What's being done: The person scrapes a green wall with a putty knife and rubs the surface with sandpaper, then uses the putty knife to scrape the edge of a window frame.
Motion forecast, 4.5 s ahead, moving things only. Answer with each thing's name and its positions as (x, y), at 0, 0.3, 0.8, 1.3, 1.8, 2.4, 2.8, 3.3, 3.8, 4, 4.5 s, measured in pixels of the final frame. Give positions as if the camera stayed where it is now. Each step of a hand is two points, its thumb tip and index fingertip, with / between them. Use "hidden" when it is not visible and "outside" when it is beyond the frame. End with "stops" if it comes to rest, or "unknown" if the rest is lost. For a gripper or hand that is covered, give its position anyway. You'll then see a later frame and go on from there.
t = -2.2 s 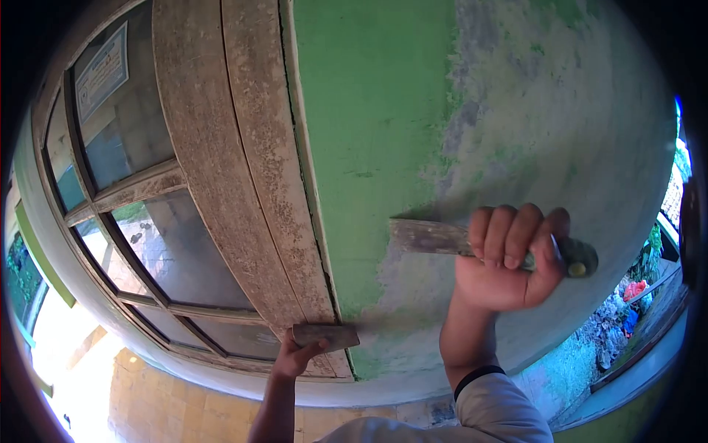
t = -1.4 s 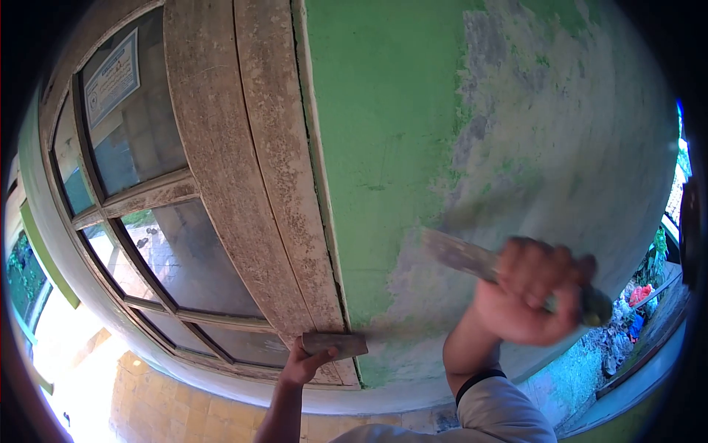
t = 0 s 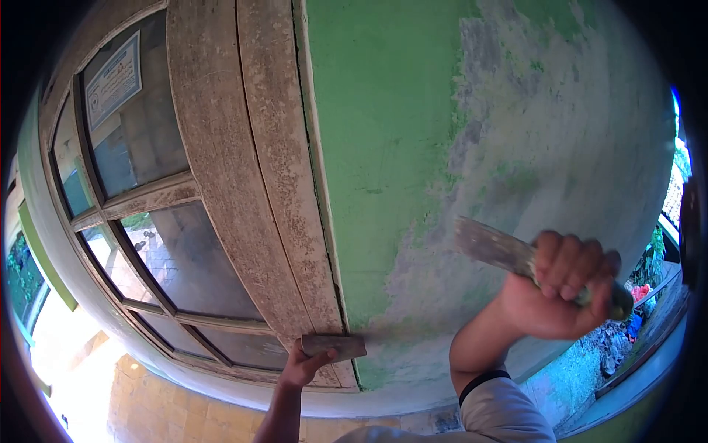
putty knife with dark green handle: (540, 264) (525, 258) (528, 262) (516, 254) (536, 260) (538, 256) (546, 267) (516, 232) (550, 249) (514, 249) (530, 257)
right hand: (610, 284)/(591, 292) (589, 272)/(573, 280) (592, 289)/(574, 292) (586, 268)/(564, 278) (605, 291)/(584, 296) (611, 277)/(591, 288) (613, 289)/(591, 299) (591, 244)/(568, 251) (628, 282)/(598, 292) (592, 282)/(559, 291) (598, 268)/(576, 281)

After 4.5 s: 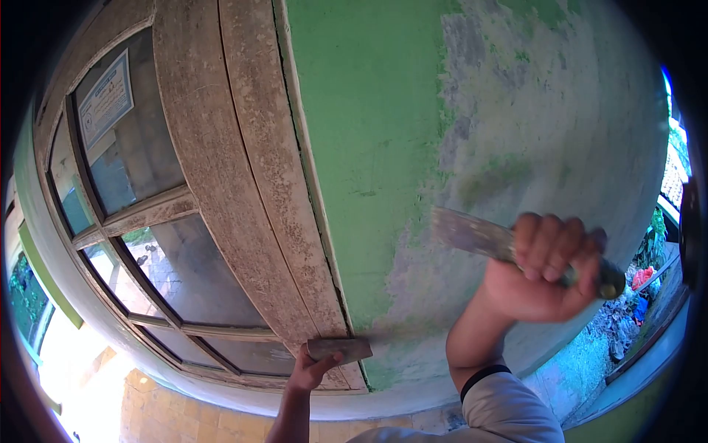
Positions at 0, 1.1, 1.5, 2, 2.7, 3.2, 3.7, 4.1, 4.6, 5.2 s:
putty knife with dark green handle: (525, 249) (541, 264) (521, 249) (518, 241) (524, 262) (531, 273) (513, 258) (530, 268) (505, 258) (506, 256)
right hand: (596, 256)/(574, 271) (614, 289)/(591, 293) (589, 275)/(571, 278) (593, 253)/(566, 273) (594, 278)/(575, 285) (593, 291)/(568, 299) (579, 272)/(562, 273) (597, 280)/(575, 290) (567, 269)/(543, 283) (567, 269)/(544, 280)

